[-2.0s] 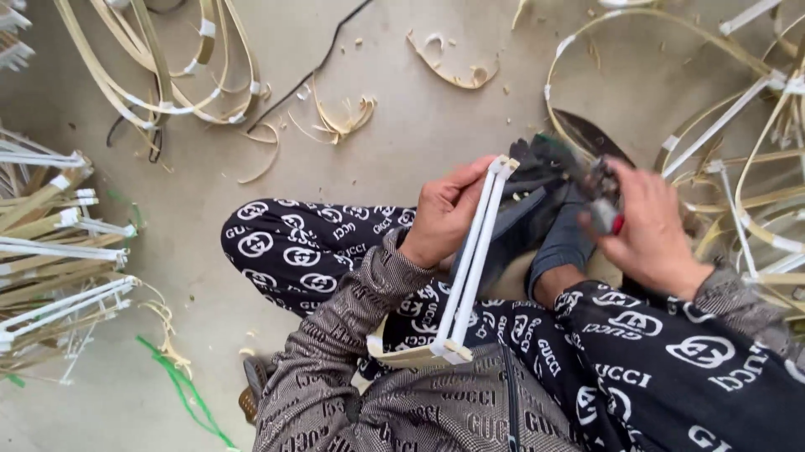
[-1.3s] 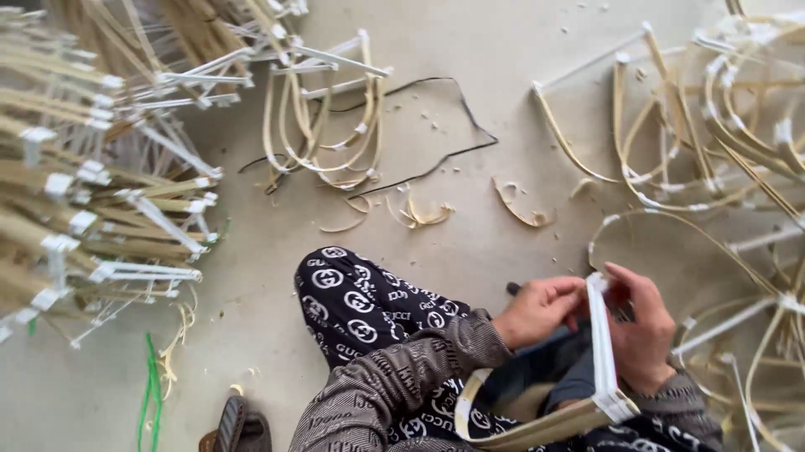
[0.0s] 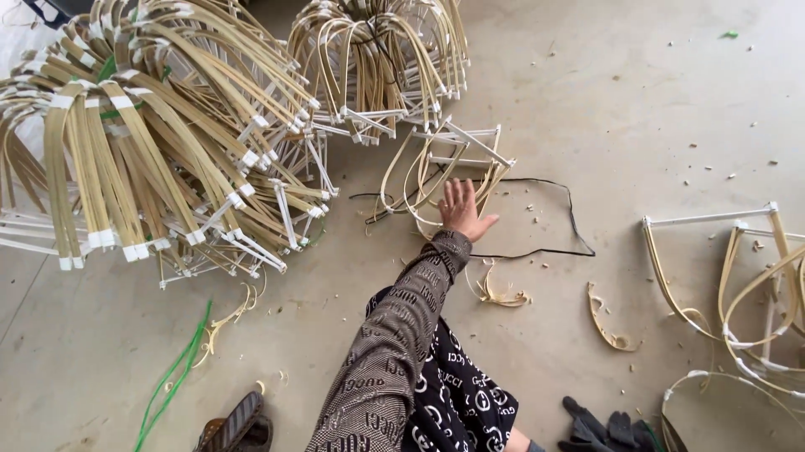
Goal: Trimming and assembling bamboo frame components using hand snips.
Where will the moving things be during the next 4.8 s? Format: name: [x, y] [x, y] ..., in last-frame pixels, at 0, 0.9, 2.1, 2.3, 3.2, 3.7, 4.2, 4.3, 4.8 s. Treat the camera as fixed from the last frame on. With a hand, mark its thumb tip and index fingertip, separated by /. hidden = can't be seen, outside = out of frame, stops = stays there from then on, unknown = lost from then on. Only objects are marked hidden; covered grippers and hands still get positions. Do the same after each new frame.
U-shaped bamboo frame with white crossbar: [440, 176] [418, 180] [701, 379] [663, 427] [639, 383] [670, 436] outside [570, 450] [519, 397]
U-shaped bamboo frame with white crossbar: hidden [378, 165] [504, 240] [431, 184] [430, 212] stops
left hand: [497, 217]/[468, 177] [378, 191]/[389, 181] [537, 301]/[545, 257] [541, 282]/[549, 237] [593, 321]/[606, 288] [623, 437]/[660, 403] [644, 419]/[668, 420] [632, 402]/[653, 405] [576, 362]/[596, 363]

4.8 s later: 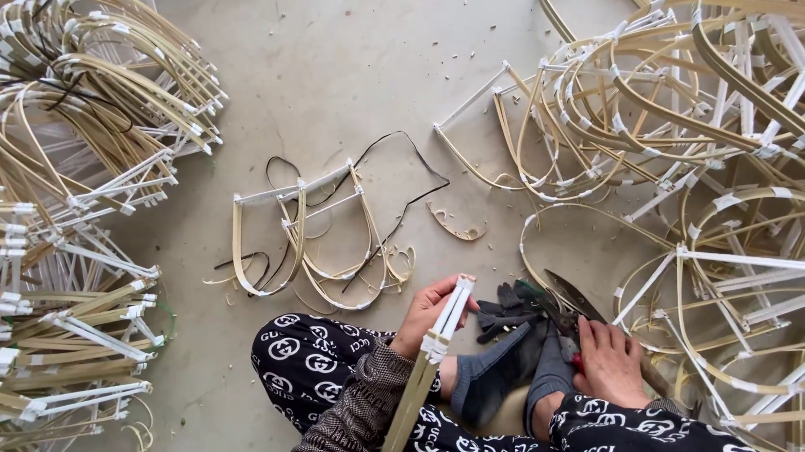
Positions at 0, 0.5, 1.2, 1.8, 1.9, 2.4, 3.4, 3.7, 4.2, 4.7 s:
red-handled hand snips: [569, 345] [560, 350] [614, 286] [552, 292] [569, 288] [649, 306] [495, 280] [531, 314] [541, 425] [541, 425]
U-shaped bamboo frame with white crossbar: [430, 358] [420, 358] [455, 402] [504, 321] [520, 314] hidden hidden hidden hidden hidden
U-shaped bamboo frame with white crossbar: [330, 223] [330, 223] [330, 223] [330, 223] [330, 223] [330, 223] [462, 259] [445, 251] [605, 315] [604, 331]
left hand: [458, 292]/[473, 280] [456, 298]/[473, 281] [487, 314]/[501, 295] [439, 276]/[433, 252] [443, 271]/[426, 245] [363, 238]/[353, 229] [404, 311]/[425, 296] [411, 307]/[431, 291] [524, 384]/[541, 374] [580, 445]/[596, 437]
right hand: [581, 383]/[583, 319] [587, 396]/[568, 326] [583, 312]/[599, 270] [559, 322]/[557, 304] [569, 314]/[566, 299] [670, 295]/[662, 287] [535, 317]/[532, 294] [558, 360]/[569, 311] [541, 331]/[537, 321] [525, 307]/[525, 306]

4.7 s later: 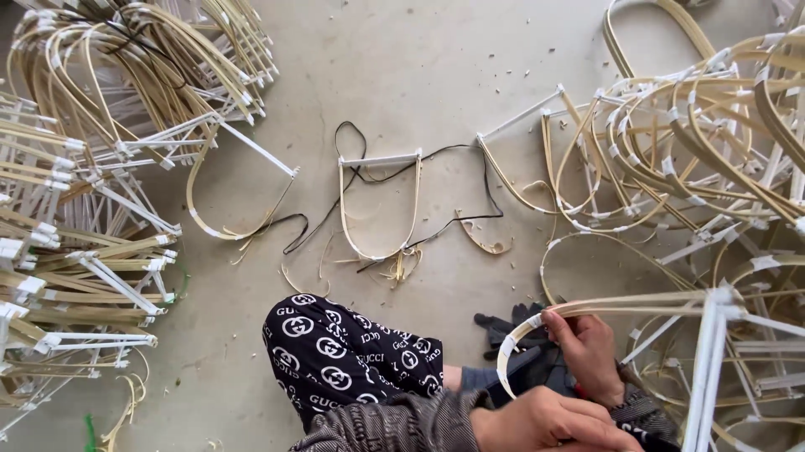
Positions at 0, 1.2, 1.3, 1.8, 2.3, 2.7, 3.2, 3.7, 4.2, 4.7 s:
U-shaped bamboo frame with white crossbar: [629, 352] [503, 288] [508, 301] [513, 329] [513, 327] [530, 321] [535, 323] [559, 336] [533, 309] [519, 305]
left hand: [601, 449]/[618, 445] [502, 304]/[512, 295] [504, 308]/[515, 298] [504, 365]/[497, 354] [504, 370]/[495, 364] [504, 357]/[501, 355] [508, 344]/[505, 352] [516, 352]/[522, 362] [512, 351]/[513, 344] [508, 345]/[500, 349]
right hand: [547, 317]/[546, 317] [542, 326]/[543, 319] [536, 332]/[540, 318] [516, 364]/[516, 356] [512, 368]/[517, 367] [538, 356]/[533, 351] [535, 356]/[533, 341] [529, 367]/[537, 341] [539, 356]/[535, 340] [525, 351]/[528, 358]

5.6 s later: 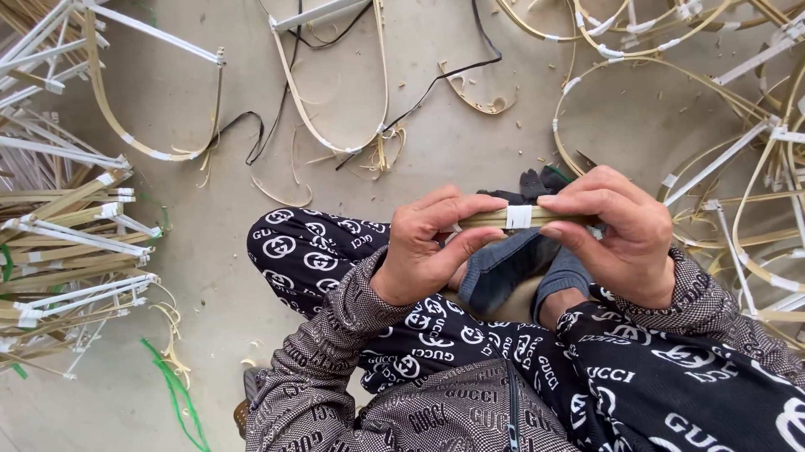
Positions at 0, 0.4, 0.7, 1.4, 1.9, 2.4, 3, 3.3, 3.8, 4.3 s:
U-shaped bamboo frame with white crossbar: [522, 217] [501, 149] [548, 146] [586, 154] [516, 116] [490, 127] [562, 131] [499, 128] [542, 127] [556, 143]
thin white binding strip: hidden hidden hidden hidden hidden [490, 177] [515, 203] [517, 201] [536, 204] [531, 195]
left hand: [495, 238]/[498, 202] [400, 141]/[401, 115] [432, 162]/[441, 135] [498, 208]/[511, 178] [411, 161]/[425, 141] [476, 210]/[476, 170] [501, 228]/[488, 174] [505, 231]/[498, 186] [513, 240]/[494, 184] [506, 232]/[487, 182]
right hand: [542, 225]/[548, 197] [723, 154]/[730, 120] [642, 145]/[637, 133] [524, 197]/[524, 188] [546, 196]/[537, 184] [532, 200]/[534, 173] [562, 184]/[561, 180] [523, 220]/[540, 206] [572, 200]/[576, 188] [597, 177]/[597, 174]

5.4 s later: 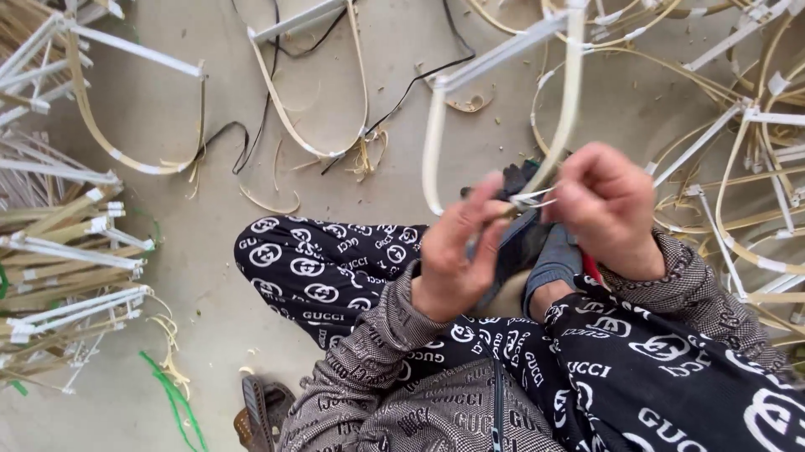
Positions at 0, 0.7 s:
U-shaped bamboo frame with white crossbar: [503, 126] [513, 111]
thin white binding strip: [535, 198] [531, 179]
left hand: [498, 217]/[485, 172] [468, 209]/[445, 156]
right hand: [543, 199]/[545, 199] [591, 149]/[581, 163]

